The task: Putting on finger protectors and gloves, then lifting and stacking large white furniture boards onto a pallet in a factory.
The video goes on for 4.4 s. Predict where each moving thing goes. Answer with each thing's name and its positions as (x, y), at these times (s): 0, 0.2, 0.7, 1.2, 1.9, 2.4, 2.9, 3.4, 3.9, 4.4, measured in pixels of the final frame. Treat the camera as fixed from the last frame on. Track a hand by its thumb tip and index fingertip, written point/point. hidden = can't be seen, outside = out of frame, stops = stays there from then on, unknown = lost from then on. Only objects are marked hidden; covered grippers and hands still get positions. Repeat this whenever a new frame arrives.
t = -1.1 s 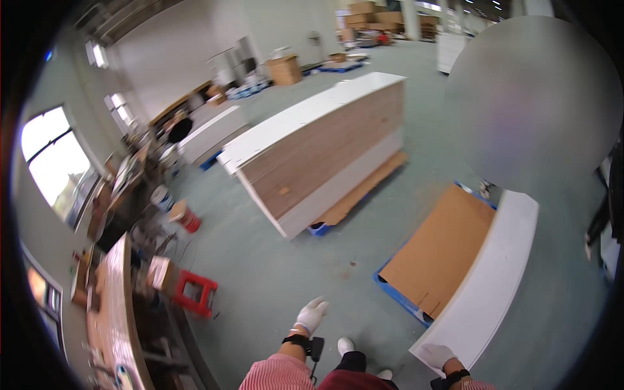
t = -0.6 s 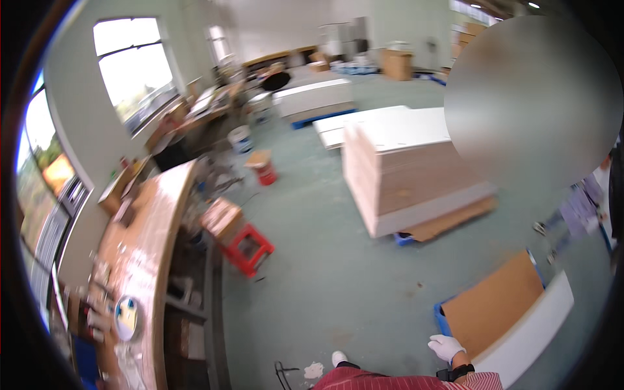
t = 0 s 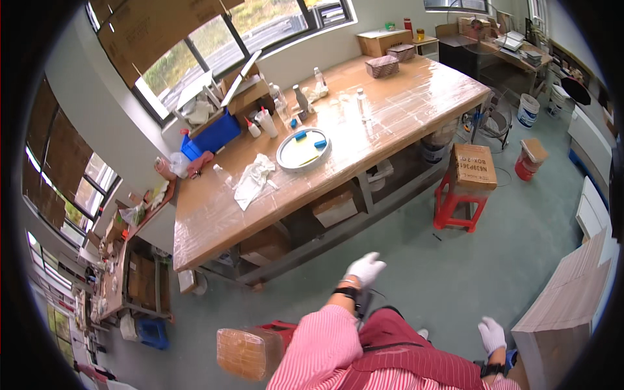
white cloth rag: (253, 180) (253, 180) (254, 175) (261, 162) (238, 119) (303, 74) (492, 100) (559, 224) (575, 265) (592, 273)
left hand: (381, 262)/(373, 254) (315, 238)/(305, 236) (270, 183)/(262, 179) (257, 172)/(253, 172) (225, 110)/(220, 100) (290, 53)/(287, 45) (504, 65)/(508, 70) (507, 195)/(507, 198) (476, 211)/(474, 215) (471, 209)/(465, 212)
right hand: (481, 327)/(484, 321) (474, 286)/(476, 280) (411, 228)/(417, 226) (293, 199)/(299, 205) (290, 200)/(291, 201) (348, 157)/(360, 164) (514, 147)/(518, 138) (566, 216)/(569, 212) (589, 257)/(591, 261) unknown

